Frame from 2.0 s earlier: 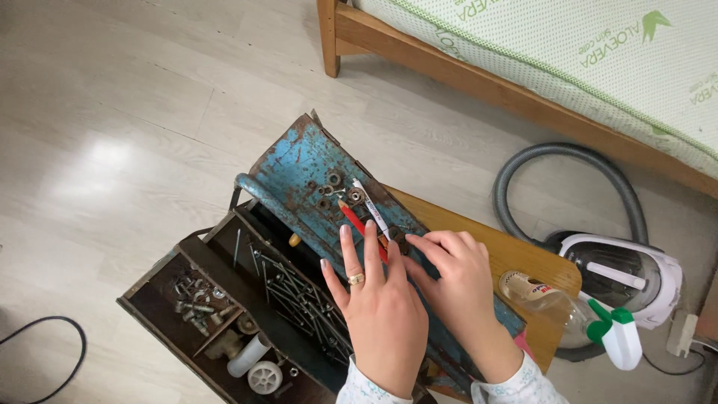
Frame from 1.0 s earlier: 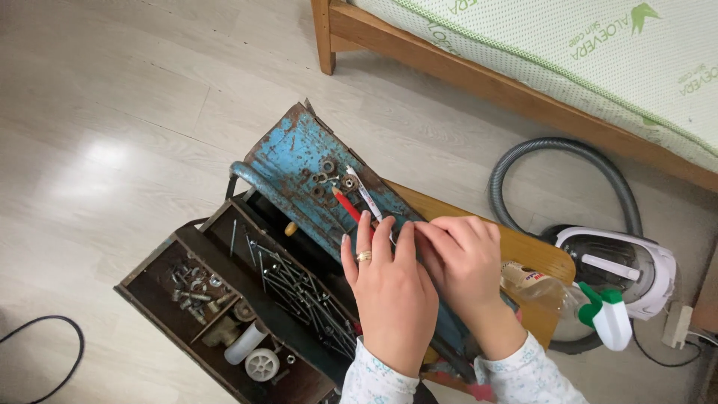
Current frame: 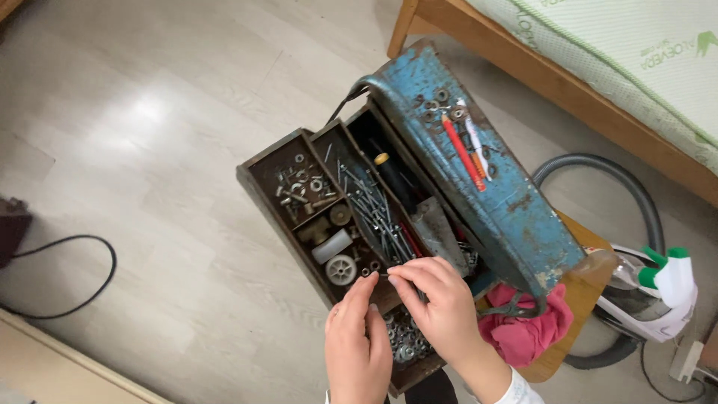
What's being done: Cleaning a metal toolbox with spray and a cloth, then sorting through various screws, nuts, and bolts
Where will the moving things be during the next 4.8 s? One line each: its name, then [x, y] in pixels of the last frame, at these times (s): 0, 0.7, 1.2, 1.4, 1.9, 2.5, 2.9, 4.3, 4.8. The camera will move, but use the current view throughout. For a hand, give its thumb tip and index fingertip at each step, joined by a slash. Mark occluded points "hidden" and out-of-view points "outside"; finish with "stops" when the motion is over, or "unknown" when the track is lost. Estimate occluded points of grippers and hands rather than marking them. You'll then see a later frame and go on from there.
short dark screw: [384, 275] [371, 282] hidden hidden hidden hidden hidden hidden hidden
large metal nut: [442, 95] [442, 95] [442, 95] [442, 95] [442, 95] [439, 101] [437, 105] [380, 248] [360, 287]
left hand: [370, 309]/[375, 277] [380, 318]/[373, 282] [378, 316]/[377, 284] [388, 301]/[389, 267] [444, 170]/[447, 145] [437, 121]/[431, 103] [438, 125]/[433, 103] [373, 289]/[377, 250] [352, 326]/[356, 290]
right hand: [392, 279]/[390, 270] [379, 283]/[378, 283] [380, 283]/[374, 275] [401, 265]/[397, 257] [472, 148]/[472, 140] [439, 121]/[437, 106] [442, 118]/[438, 106] [388, 256]/[382, 241] [368, 293]/[362, 281]

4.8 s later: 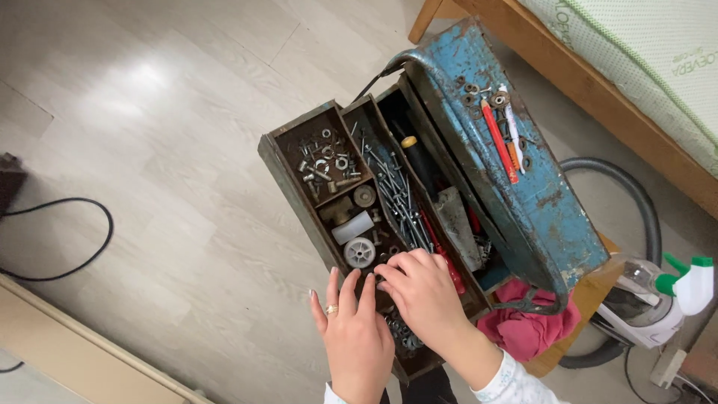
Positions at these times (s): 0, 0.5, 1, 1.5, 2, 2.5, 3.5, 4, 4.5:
small silver screw: hidden hidden hidden hidden hidden [528, 151] [435, 249] [387, 291] hidden
left hand: [366, 315]/[372, 279] [375, 312]/[370, 278] [380, 311]/[380, 277] [503, 218]/[512, 179] [522, 161]/[516, 140] [527, 167]/[525, 143] [422, 291]/[418, 251] [389, 327]/[374, 295] [386, 329]/[371, 296]
right hand: [383, 283]/[378, 271] [380, 281]/[375, 272] [390, 275]/[386, 264] [524, 179]/[524, 171] [517, 159]/[518, 153] [534, 155]/[535, 149] [447, 249]/[444, 243] [399, 298]/[391, 286] [397, 299]/[391, 285]

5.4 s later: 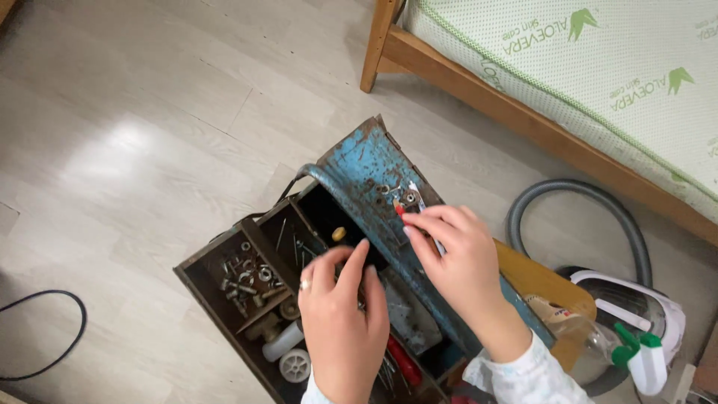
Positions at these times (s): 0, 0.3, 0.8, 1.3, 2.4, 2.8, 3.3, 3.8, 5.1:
small dark nut: hidden [383, 202] [379, 202] [395, 204] [339, 370] [345, 360] hidden hidden hidden
left hand: [368, 268]/[366, 243] [372, 217]/[376, 200] [373, 211]/[377, 204] [387, 228]/[393, 202] [330, 398]/[338, 367] [341, 399]/[343, 359] [340, 403]/[343, 366] [350, 355]/[360, 317] [364, 183]/[370, 187]
right hand: [407, 226]/[403, 219] [383, 211]/[385, 199] [381, 208]/[382, 199] [391, 208]/[401, 200] [338, 379]/[340, 367] [348, 368]/[349, 356] [351, 370]/[350, 358] [381, 313]/[382, 306] [369, 179]/[372, 179]

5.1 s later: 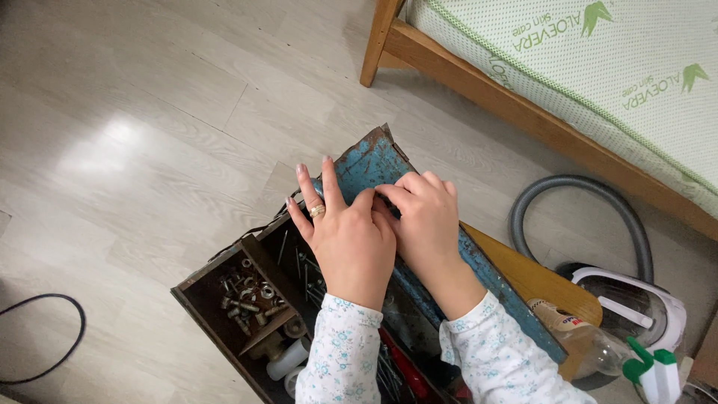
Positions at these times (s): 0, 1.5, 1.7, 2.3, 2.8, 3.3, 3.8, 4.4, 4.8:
small rusty nut: [376, 193] [333, 376] [333, 371] hidden hidden hidden hidden hidden hidden
dark metal washer: [462, 265] [462, 265] [462, 265] [462, 265] [462, 265] [462, 265] [465, 261] [486, 300] [408, 378]
left hand: [370, 205]/[376, 207] outside/[335, 375] outside/[334, 370] outside/[334, 367] [392, 395]/[406, 348] [454, 292]/[454, 266] [460, 284]/[457, 265] [461, 342]/[474, 297] outside/[402, 364]
right hand: [374, 198]/[378, 197] [335, 381]/[336, 375] [336, 375]/[337, 371] [338, 374]/[338, 365] [413, 362]/[414, 355] [451, 277]/[460, 264] [455, 274]/[460, 266] [476, 301]/[478, 294] [413, 373]/[412, 363]

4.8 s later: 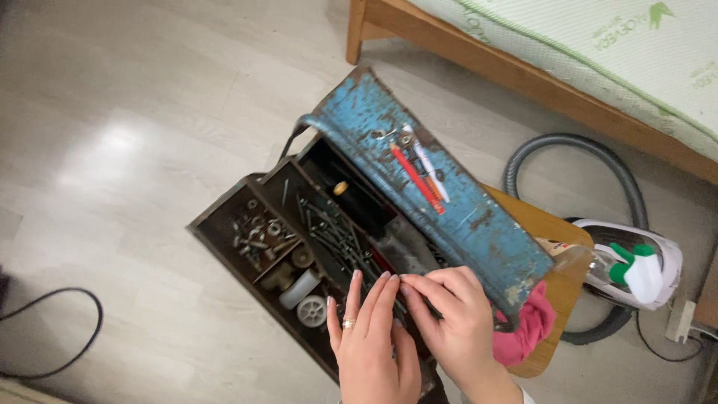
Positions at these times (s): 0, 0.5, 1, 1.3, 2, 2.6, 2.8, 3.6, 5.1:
dark metal washer: [399, 278] [334, 314] hidden hidden hidden hidden hidden hidden hidden
dark metal bolt: hidden hidden hidden hidden hidden [438, 180] [442, 178] [430, 236] hidden
left hand: [394, 329]/[395, 279] [341, 353]/[339, 314] [341, 353]/[338, 314] [350, 350]/[348, 312] [435, 224]/[443, 194] [447, 196]/[440, 178] [454, 197]/[443, 178] [421, 292]/[422, 236] [340, 351]/[339, 310]
right hand: [407, 285]/[405, 277] [345, 316]/[343, 309] [342, 314]/[339, 309] [353, 309]/[348, 298] [453, 199]/[454, 188] [439, 189]/[442, 180] [445, 189]/[444, 180] [445, 238]/[439, 233] [357, 312]/[353, 305]

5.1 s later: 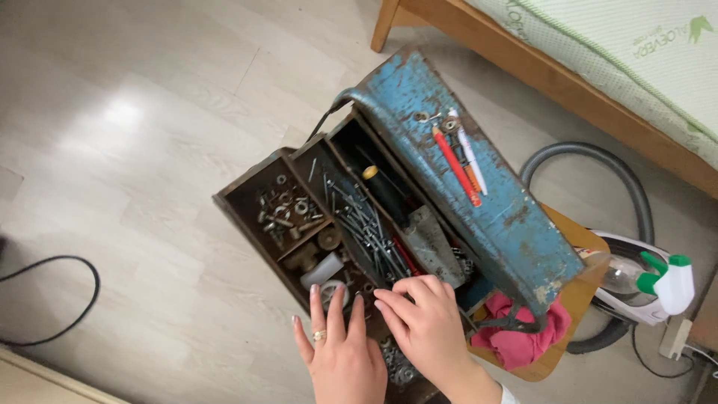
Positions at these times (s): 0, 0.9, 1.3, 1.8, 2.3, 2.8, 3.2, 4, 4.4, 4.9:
small rusty washer: hidden hidden [435, 180] [459, 180] [431, 254] [366, 304] [364, 305] hidden hidden hidden
left hand: [357, 340]/[360, 298] [446, 193]/[444, 172] [446, 184]/[438, 187] [462, 201]/[462, 181] [428, 285]/[430, 256] [363, 336]/[364, 309] [363, 336]/[361, 310] [411, 262]/[414, 237] [424, 162]/[428, 147] [428, 162]/[424, 161]
right hand: [380, 302]/[376, 293] [446, 181]/[440, 173] [442, 185]/[437, 186] [468, 183]/[462, 179] [443, 258]/[435, 254] [373, 307]/[369, 302] [373, 307]/[368, 304] [452, 240]/[453, 233] [442, 184]/[441, 179] [436, 176]/[439, 183]

